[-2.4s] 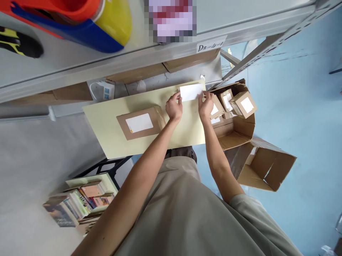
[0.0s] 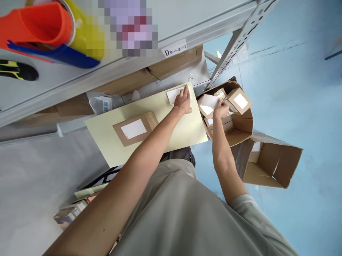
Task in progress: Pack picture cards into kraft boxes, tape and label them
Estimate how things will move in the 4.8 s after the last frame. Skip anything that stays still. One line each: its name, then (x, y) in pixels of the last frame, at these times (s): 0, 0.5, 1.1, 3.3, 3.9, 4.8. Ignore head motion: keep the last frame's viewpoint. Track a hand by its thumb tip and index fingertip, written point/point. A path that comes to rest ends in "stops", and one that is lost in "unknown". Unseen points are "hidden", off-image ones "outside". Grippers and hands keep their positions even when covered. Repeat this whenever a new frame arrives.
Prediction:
white shipping label: (211, 102) (189, 120) (128, 153) (51, 185) (84, 162) (133, 151)
left hand: (198, 111)/(192, 87) (176, 126)/(181, 118) (123, 168)/(125, 168) unknown
right hand: (220, 98)/(216, 103) (200, 119)/(199, 126) (128, 146)/(150, 152) (47, 187)/(59, 187) (87, 173)/(91, 175) (145, 140)/(153, 141)

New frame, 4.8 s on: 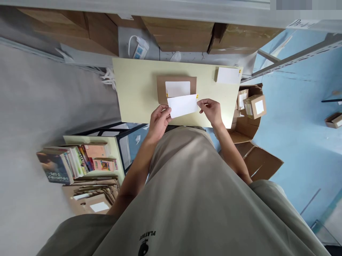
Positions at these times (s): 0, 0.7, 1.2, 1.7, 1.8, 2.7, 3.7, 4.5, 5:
white shipping label: (183, 105) (166, 106) (179, 89) (178, 90) (179, 89) (174, 90) (175, 90) (180, 89) (181, 96)
taped kraft box: (177, 87) (177, 87) (177, 87) (177, 87) (177, 87) (177, 87) (177, 87) (177, 87) (178, 106)
left hand: (172, 107)/(167, 111) (157, 104)/(153, 107) (168, 89)/(168, 91) (167, 90)/(167, 91) (167, 90)/(167, 91) (168, 90)/(168, 91) (171, 96)/(167, 92) (163, 106)/(162, 98) (160, 105)/(161, 103)
right hand: (196, 100)/(197, 105) (176, 103)/(182, 108) (189, 85)/(192, 91) (192, 90)/(190, 91) (192, 90)/(190, 91) (175, 90)/(175, 89) (162, 83)/(172, 86) (197, 98)/(196, 100) (191, 104)/(194, 106)

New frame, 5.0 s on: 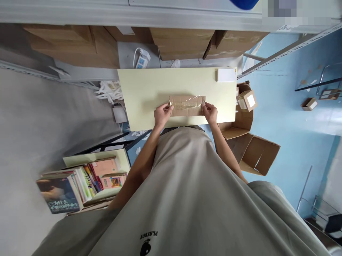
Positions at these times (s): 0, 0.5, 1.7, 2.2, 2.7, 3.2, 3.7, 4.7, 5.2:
white shipping label: (189, 97) (190, 103) (230, 115) (239, 102) (246, 91) (246, 91) hidden hidden hidden
taped kraft box: (187, 106) (188, 113) (229, 124) (244, 101) (242, 92) (242, 92) hidden hidden hidden
left hand: (172, 106)/(172, 105) (175, 111)/(173, 110) (236, 122)/(229, 120) (257, 91)/(257, 89) (248, 111)/(246, 109) (237, 117)/(234, 114) (166, 167)/(164, 160) (90, 198)/(89, 208) (66, 201)/(73, 203)
right hand: (202, 101)/(202, 104) (206, 113)/(204, 110) (261, 119)/(252, 120) (271, 113)/(262, 112) (256, 116)/(249, 118) (253, 106)/(242, 107) (175, 146)/(174, 138) (77, 189)/(89, 175) (57, 185)/(65, 172)

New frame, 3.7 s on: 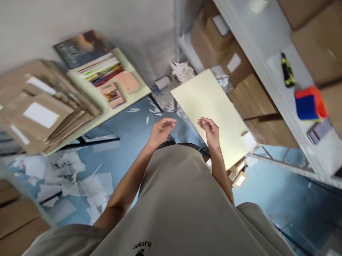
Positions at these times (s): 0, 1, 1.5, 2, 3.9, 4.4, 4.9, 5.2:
dark-covered book: (82, 48) (82, 48) (82, 52) (78, 46) (90, 42) (81, 46) (54, 51) (54, 51)
light green book: hidden hidden hidden hidden (59, 55) outside (83, 51) (84, 51)
left hand: (176, 125)/(175, 122) (100, 75)/(74, 79) (77, 58)/(67, 65) (69, 48)/(64, 54) (62, 59)/(66, 70) outside (72, 68)/(74, 70) (102, 92)/(104, 91)
right hand: (203, 120)/(200, 120) (108, 63)/(119, 71) (95, 49)/(106, 53) (97, 47)/(106, 51) (117, 46)/(124, 51) (102, 53)/(111, 58) (128, 75)/(135, 77) (130, 80)/(137, 83)

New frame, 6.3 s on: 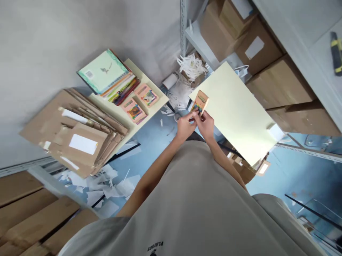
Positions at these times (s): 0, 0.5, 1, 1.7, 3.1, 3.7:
pink picture card pack: (200, 103) (227, 124) (275, 103) (281, 92) (281, 103) (279, 107)
left hand: (202, 116)/(200, 113) (219, 123)/(214, 122) (268, 118)/(262, 110) (276, 97)/(263, 96) (272, 101)/(258, 97) (272, 101)/(252, 105)
right hand: (196, 111)/(195, 114) (235, 128)/(222, 126) (263, 111)/(257, 106) (283, 101)/(269, 95) (289, 109)/(277, 98) (295, 109)/(270, 118)

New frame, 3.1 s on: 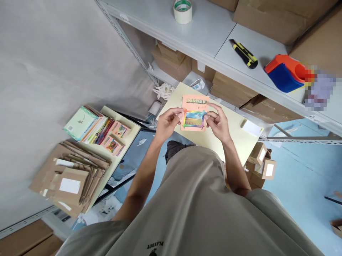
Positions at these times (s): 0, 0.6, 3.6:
left hand: (183, 115)/(182, 112) (187, 113)/(185, 119) (172, 122)/(170, 123)
right hand: (205, 116)/(202, 107) (207, 115)/(205, 125) (178, 117)/(179, 115)

